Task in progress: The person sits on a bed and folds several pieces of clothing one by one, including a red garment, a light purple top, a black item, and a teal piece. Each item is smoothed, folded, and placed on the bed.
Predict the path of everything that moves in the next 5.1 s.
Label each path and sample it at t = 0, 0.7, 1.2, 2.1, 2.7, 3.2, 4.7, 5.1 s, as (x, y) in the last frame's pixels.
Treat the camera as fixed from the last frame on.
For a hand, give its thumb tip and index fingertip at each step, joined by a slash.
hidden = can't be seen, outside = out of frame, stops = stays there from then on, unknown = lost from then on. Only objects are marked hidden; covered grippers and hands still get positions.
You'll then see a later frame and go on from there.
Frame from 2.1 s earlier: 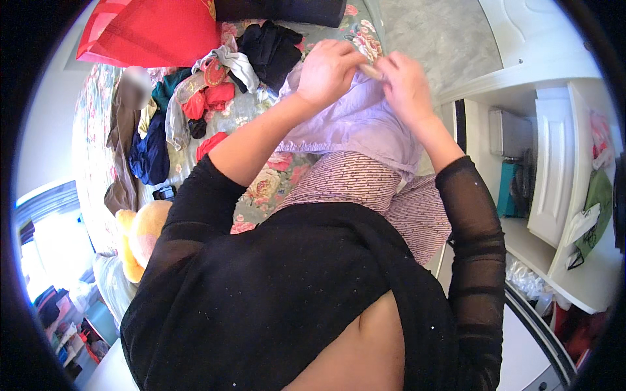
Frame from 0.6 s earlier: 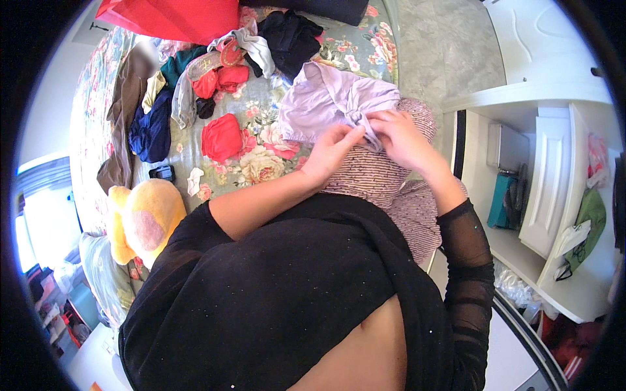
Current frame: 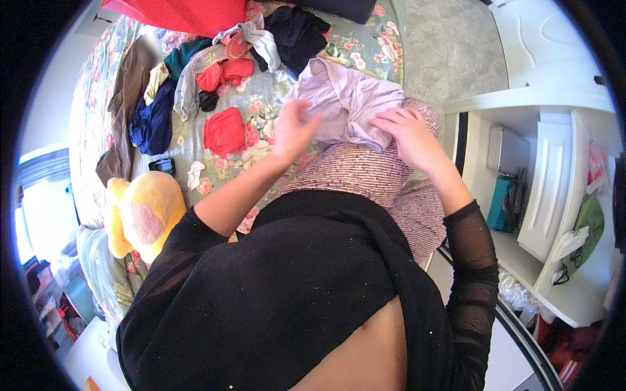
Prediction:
light purple top: (347, 103) (362, 109) (365, 109) (339, 117) (372, 106) (385, 133) (381, 118) (371, 112)
left hand: (319, 119)/(307, 110) (330, 146)/(337, 135) (344, 112)/(332, 108) (352, 84)/(351, 101) (359, 119)/(375, 99) (380, 127)/(384, 133) (373, 119)/(373, 106) (381, 109)/(383, 101)
right hand: (398, 135)/(375, 122) (390, 148)/(362, 139) (392, 141)/(367, 127) (345, 118)/(338, 113) (408, 105)/(382, 109) (399, 104)/(410, 93) (391, 132)/(391, 106) (394, 120)/(390, 113)

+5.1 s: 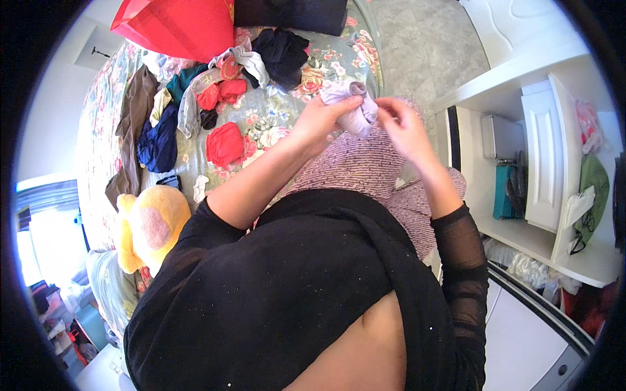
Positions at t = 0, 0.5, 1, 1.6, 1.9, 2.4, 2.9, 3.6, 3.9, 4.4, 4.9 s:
light purple top: (352, 107) (356, 108) (376, 106) (372, 105) (366, 102) (371, 105) (372, 109) (371, 103) (371, 98) (369, 110) (374, 104)
left hand: (359, 101)/(361, 95) (355, 100)/(361, 94) (362, 103)/(357, 97) (359, 103)/(362, 103) (373, 116)/(371, 113) (357, 109)/(362, 119) (356, 110)/(360, 110) (357, 102)/(375, 105) (361, 93)/(369, 89) (372, 115)/(363, 98) (366, 102)/(363, 84)
right hand: (374, 111)/(370, 106) (379, 110)/(375, 106) (375, 111)/(378, 104) (371, 112)/(385, 101) (360, 129)/(381, 95) (368, 119)/(376, 104) (381, 111)/(378, 98) (373, 113)/(372, 100) (393, 114)/(405, 102) (389, 122)/(389, 117) (398, 110)/(391, 113)

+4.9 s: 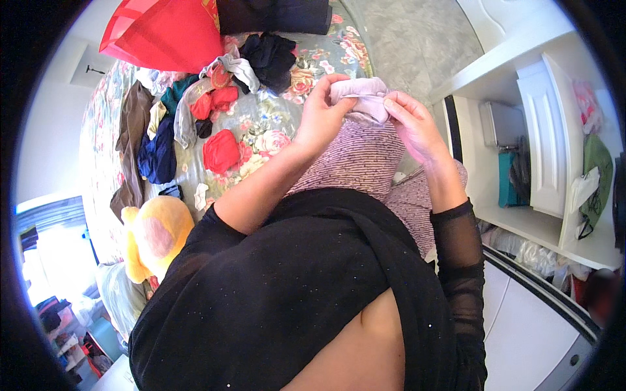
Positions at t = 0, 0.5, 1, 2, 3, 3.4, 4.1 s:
light purple top: (362, 100) (376, 82) (385, 90) (385, 112) (387, 104) (378, 112) (378, 110)
left hand: (354, 98)/(351, 81) (355, 76)/(373, 71) (365, 79)/(379, 82) (369, 83)/(397, 94) (355, 80)/(373, 100) (366, 116)/(363, 96) (342, 98)/(357, 95)
right hand: (386, 103)/(380, 107) (397, 93)/(398, 86) (413, 95)/(414, 91) (413, 110)/(401, 95) (394, 112)/(387, 101) (382, 121)/(385, 100) (379, 121)/(388, 98)

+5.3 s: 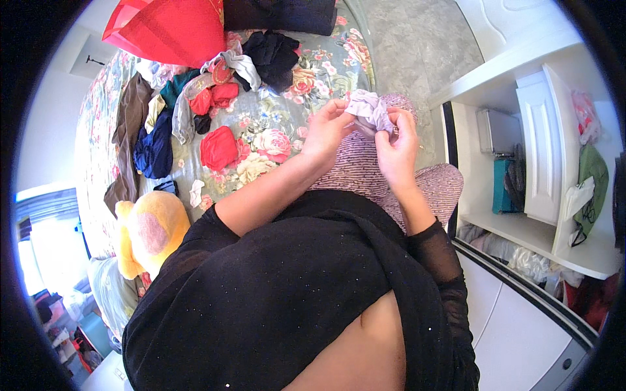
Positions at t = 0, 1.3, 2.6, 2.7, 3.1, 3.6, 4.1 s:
light purple top: (369, 111) (368, 108) (382, 123) (383, 126) (388, 116) (378, 120) (379, 123)
left hand: (352, 113)/(354, 105) (351, 96)/(366, 93) (377, 97)/(393, 103) (380, 99)/(394, 105) (365, 105)/(372, 102) (363, 108)/(362, 106) (365, 105)/(374, 104)
right hand: (383, 131)/(387, 124) (388, 126)/(384, 125) (403, 111)/(396, 109) (409, 108)/(400, 107) (424, 103)/(401, 101) (381, 117)/(395, 98) (398, 117)/(383, 107)

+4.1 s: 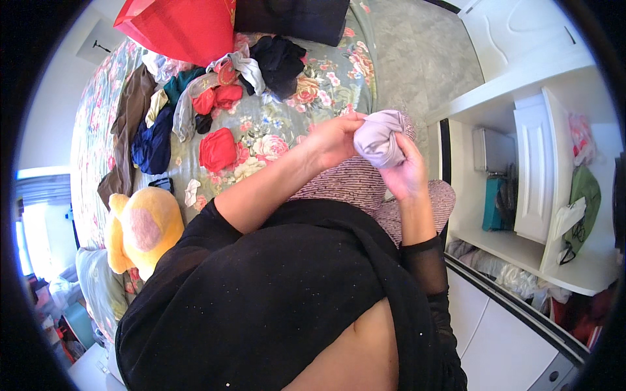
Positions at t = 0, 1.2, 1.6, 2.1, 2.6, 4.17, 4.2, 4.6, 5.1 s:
light purple top: (379, 138) (222, 118) (195, 137) (192, 141) stops
black lace-trimmed garment: (278, 65) (278, 65) (278, 65) (282, 57) (338, 105) (332, 106) (334, 105) (399, 87) (450, 62)
left hand: (366, 119)/(376, 119) (219, 119)/(224, 113) (196, 136)/(182, 129) (276, 75)/(283, 58) (351, 150)/(342, 113) (326, 69)/(332, 72) (337, 71)/(339, 75) (396, 98)/(399, 85) (466, 10)/(479, 20)
right hand: (398, 133)/(384, 122) (326, 113)/(320, 113) (319, 130)/(313, 129) (325, 133)/(319, 131) (354, 98)/(344, 101) (369, 87)/(375, 56) (363, 89)/(367, 54) (424, 38)/(418, 41) (529, 27)/(511, 18)

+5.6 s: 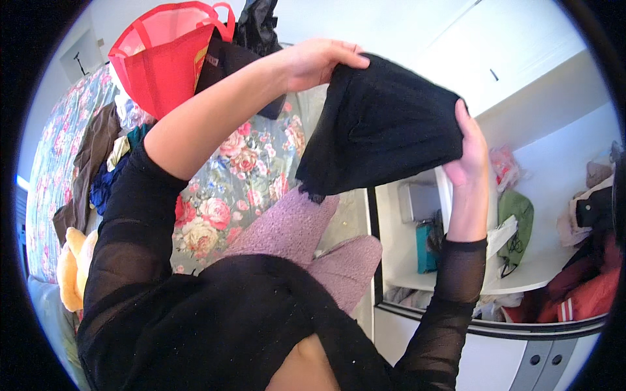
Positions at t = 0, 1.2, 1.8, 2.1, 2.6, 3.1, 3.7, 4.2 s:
black lace-trimmed garment: (381, 127) (343, 121) (313, 163) (319, 133) (301, 179) (308, 127) (308, 143) (305, 149)
left hand: (367, 63)/(371, 65) (269, 162)/(280, 155) (307, 172)/(310, 154) (320, 92)/(329, 102) (338, 123)/(346, 135) (261, 87)/(272, 98) (262, 81)/(270, 95) (296, 121)/(295, 119)
right hand: (461, 102)/(435, 96) (409, 113)/(407, 88) (365, 75)/(353, 70) (380, 98)/(377, 87) (349, 130)/(317, 124) (433, 112)/(428, 104) (433, 118)/(427, 111) (405, 117)/(407, 103)

